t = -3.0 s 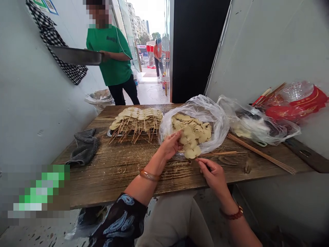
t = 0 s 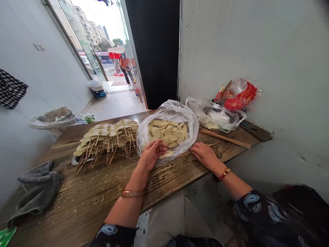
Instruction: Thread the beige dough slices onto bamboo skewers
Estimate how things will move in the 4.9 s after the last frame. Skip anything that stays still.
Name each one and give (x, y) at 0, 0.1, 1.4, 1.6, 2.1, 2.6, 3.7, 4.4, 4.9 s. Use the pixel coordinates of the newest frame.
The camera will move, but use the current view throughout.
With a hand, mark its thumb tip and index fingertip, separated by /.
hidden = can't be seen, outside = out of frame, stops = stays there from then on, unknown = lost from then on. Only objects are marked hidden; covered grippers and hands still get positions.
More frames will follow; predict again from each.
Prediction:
bamboo skewer: hidden hidden (176, 161) (175, 161) (174, 157) (175, 155) (170, 154) stops
beige dough slice: hidden hidden hidden hidden (157, 144) (163, 144) stops
left hand: (161, 141)/(163, 142) (161, 141)/(163, 142) (164, 145)/(165, 148) (160, 143)/(161, 142) (161, 145)/(161, 142) (162, 148)/(161, 146) (161, 143)/(159, 143) (163, 144)/(159, 144) (165, 146)/(163, 145)
right hand: (193, 152)/(191, 153) (193, 152)/(192, 154) (183, 163)/(180, 162) (181, 162)/(178, 162) (178, 156)/(176, 157) (180, 156)/(177, 156) (177, 163)/(171, 159) stops

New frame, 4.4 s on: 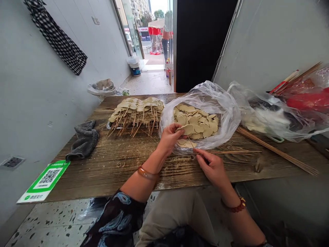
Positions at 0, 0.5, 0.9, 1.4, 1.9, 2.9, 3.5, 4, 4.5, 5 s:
bamboo skewer: (192, 145) (193, 146) (194, 146) (196, 151) (198, 151) (200, 150) (200, 154) (204, 154) (205, 151) (204, 151)
beige dough slice: (187, 129) (187, 130) (184, 130) (193, 138) (193, 139) (193, 137) (199, 146) (204, 149) stops
left hand: (187, 131)/(182, 129) (189, 133)/(186, 131) (189, 134)/(185, 133) (192, 136)/(188, 136) (192, 137)/(189, 137) (197, 141)/(193, 141) (200, 145)/(195, 151) (200, 144)/(199, 147) (187, 134)/(184, 133) (188, 132)/(187, 132)
right hand: (198, 156)/(192, 150) (199, 156)/(193, 150) (199, 157)/(195, 151) (201, 163)/(196, 158) (202, 164)/(198, 158) (203, 162)/(200, 156) (203, 162)/(200, 159) (205, 160)/(202, 157) stops

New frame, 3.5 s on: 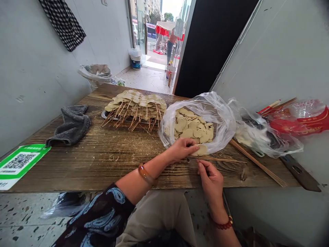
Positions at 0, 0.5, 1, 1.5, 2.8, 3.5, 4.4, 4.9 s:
bamboo skewer: (198, 157) (201, 157) (203, 155) (202, 155) (192, 152) (192, 152) stops
beige dough slice: (200, 150) (203, 153) (203, 152) (202, 152) (192, 155) stops
beige dough slice: hidden hidden hidden (190, 133) (189, 133) (190, 135) (193, 139) (192, 136)
left hand: (202, 148)/(195, 153) (201, 148)/(198, 150) (185, 136)/(182, 136) (188, 134)/(187, 134) (189, 133)/(187, 132) (191, 135)/(189, 135) stops

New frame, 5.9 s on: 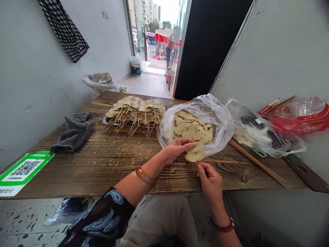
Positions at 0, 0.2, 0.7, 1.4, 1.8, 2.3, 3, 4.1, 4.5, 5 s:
bamboo skewer: (196, 156) (194, 157) (196, 157) (206, 156) (205, 155) (205, 155) (193, 158) (192, 160) stops
beige dough slice: (195, 156) (194, 154) (196, 153) (206, 156) (206, 155) (205, 155) (194, 159) (192, 161) stops
beige dough slice: (197, 147) (195, 145) (195, 144) (207, 147) (206, 147) (206, 147) (193, 151) (190, 152) stops
left hand: (196, 145)/(197, 146) (196, 145)/(197, 146) (197, 146)/(196, 147) (187, 135)/(186, 135) (187, 137)/(188, 135) (188, 137)/(189, 137) (185, 134)/(182, 132) (181, 131)/(178, 130) stops
right hand: (199, 166)/(195, 166) (197, 166)/(194, 166) (199, 165)/(195, 166) (205, 164)/(202, 164) (205, 164)/(201, 164) (206, 164)/(201, 163) (196, 166)/(192, 167) (195, 168)/(192, 172) stops

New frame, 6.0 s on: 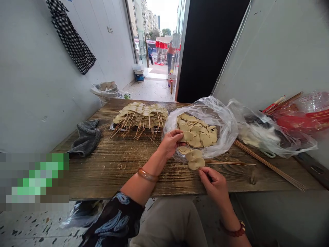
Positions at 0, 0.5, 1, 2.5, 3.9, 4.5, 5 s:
bamboo skewer: (196, 163) (198, 161) (199, 160) (202, 157) (198, 158) (196, 159) (196, 160)
beige dough slice: (196, 164) (198, 162) (199, 160) (203, 159) (199, 161) stops
beige dough slice: (194, 156) (196, 154) (198, 152) (202, 151) (197, 154) stops
beige dough slice: (187, 137) (190, 137) (196, 142) (201, 143) (194, 146) (192, 147) (192, 148)
left hand: (186, 134)/(183, 134) (188, 137)/(184, 136) (195, 143)/(191, 141) (196, 140)/(197, 139) (186, 132)/(183, 132) stops
right hand: (200, 171)/(197, 174) (201, 169)/(198, 171) (202, 168)/(199, 170) (205, 166)/(202, 168) (203, 168)/(199, 172) (201, 168)/(198, 173) (201, 170)/(198, 174)

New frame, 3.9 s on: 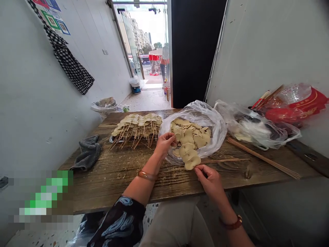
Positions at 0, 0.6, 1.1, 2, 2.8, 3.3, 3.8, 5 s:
beige dough slice: (177, 137) (177, 137) (177, 138) (179, 141) (183, 141) (180, 140) (181, 141) (182, 140)
left hand: (178, 137)/(176, 137) (178, 137)/(177, 137) (177, 137)/(176, 137) (179, 139)/(178, 140) (182, 141)/(184, 142) (178, 138)/(179, 139) stops

